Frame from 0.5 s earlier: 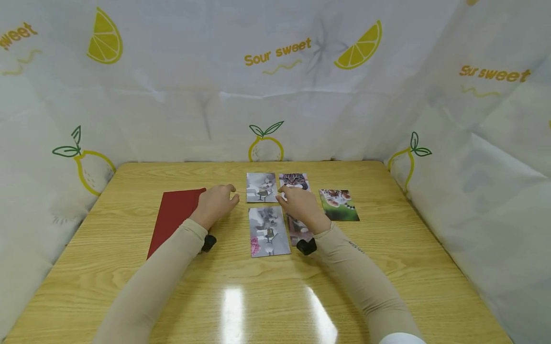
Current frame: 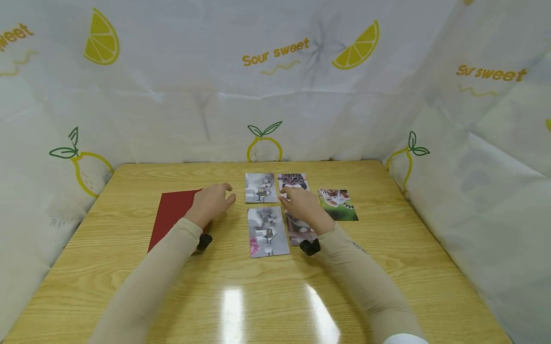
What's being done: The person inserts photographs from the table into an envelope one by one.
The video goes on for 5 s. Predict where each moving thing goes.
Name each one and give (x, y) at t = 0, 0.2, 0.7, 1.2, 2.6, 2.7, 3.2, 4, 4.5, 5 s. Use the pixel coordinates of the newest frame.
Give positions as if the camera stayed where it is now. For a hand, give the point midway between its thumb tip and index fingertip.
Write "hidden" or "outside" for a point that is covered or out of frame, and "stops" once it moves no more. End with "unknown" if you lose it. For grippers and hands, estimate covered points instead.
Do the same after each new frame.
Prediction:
red envelope: (172, 216) (172, 216) (172, 216) (172, 216) (172, 216) (172, 216) (179, 227) (196, 224) (209, 222) (216, 221)
left hand: (239, 194) (233, 193) (206, 199) (177, 206) unknown
right hand: (286, 196) (293, 193) (328, 187) (347, 190) (345, 205) (345, 205) unknown

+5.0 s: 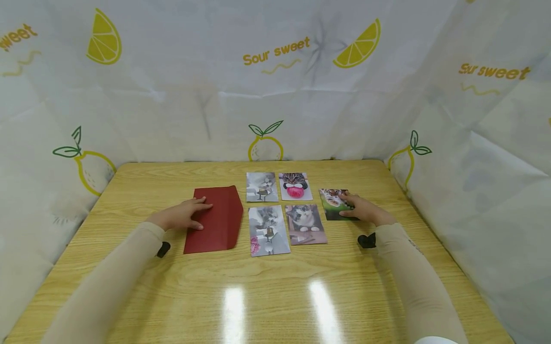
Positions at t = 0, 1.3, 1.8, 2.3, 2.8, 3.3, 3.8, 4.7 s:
tiger photo with green background: (338, 204) (338, 204) (338, 204) (338, 205) (340, 202) (335, 189) (288, 178) (247, 210)
right hand: (345, 204) (348, 199) (355, 193) (351, 195) (353, 190) (347, 176) (310, 172) (266, 204)

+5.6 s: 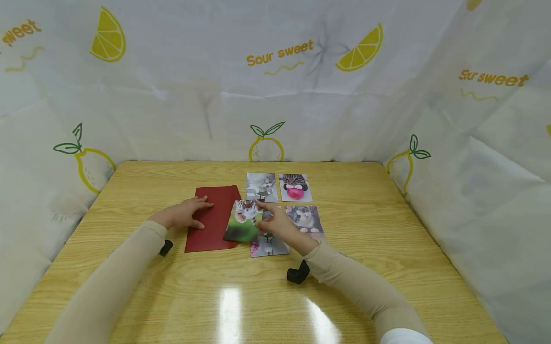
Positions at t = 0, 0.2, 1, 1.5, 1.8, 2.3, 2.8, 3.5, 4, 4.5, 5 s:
tiger photo with green background: (244, 221) (245, 221) (241, 220) (240, 218) (239, 218) (238, 218) (237, 219) (234, 219) (232, 220) stops
right hand: (261, 213) (261, 213) (255, 210) (258, 205) (257, 206) (256, 206) (254, 209) (247, 209) (243, 211) (238, 212) (238, 212)

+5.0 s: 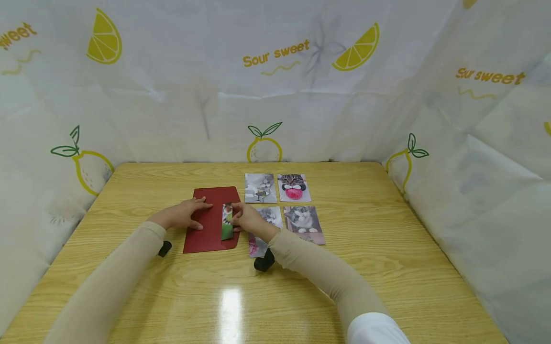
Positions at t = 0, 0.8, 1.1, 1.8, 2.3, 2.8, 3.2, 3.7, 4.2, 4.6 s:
right hand: (236, 213) (231, 216) (231, 217) (228, 217) (228, 218) (229, 217) (247, 197) (305, 185) (323, 201) (321, 209)

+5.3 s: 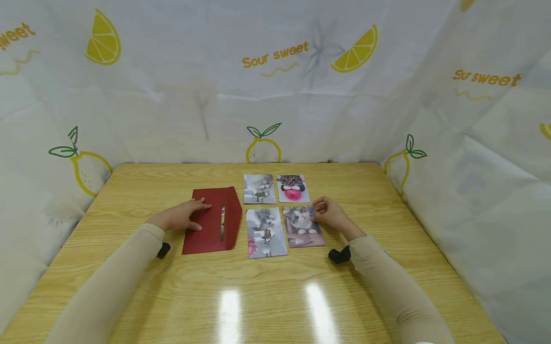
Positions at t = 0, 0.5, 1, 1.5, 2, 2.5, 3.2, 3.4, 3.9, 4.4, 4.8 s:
mauve photo of gray and white cat: (303, 226) (305, 223) (306, 209) (291, 200) (268, 206) (250, 207) (243, 215) (242, 217) (238, 221) (235, 222) (233, 223)
right hand: (319, 212) (323, 207) (328, 194) (314, 188) (289, 194) (270, 197) (261, 204) (259, 205) (255, 208) (249, 209) (245, 210)

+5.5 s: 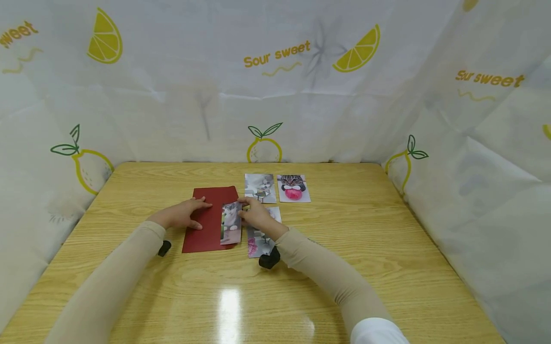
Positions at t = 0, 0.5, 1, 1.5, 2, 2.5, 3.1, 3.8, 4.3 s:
right hand: (242, 208) (243, 208) (240, 208) (242, 208) (239, 209) (235, 210) (235, 214) (231, 217) (230, 218)

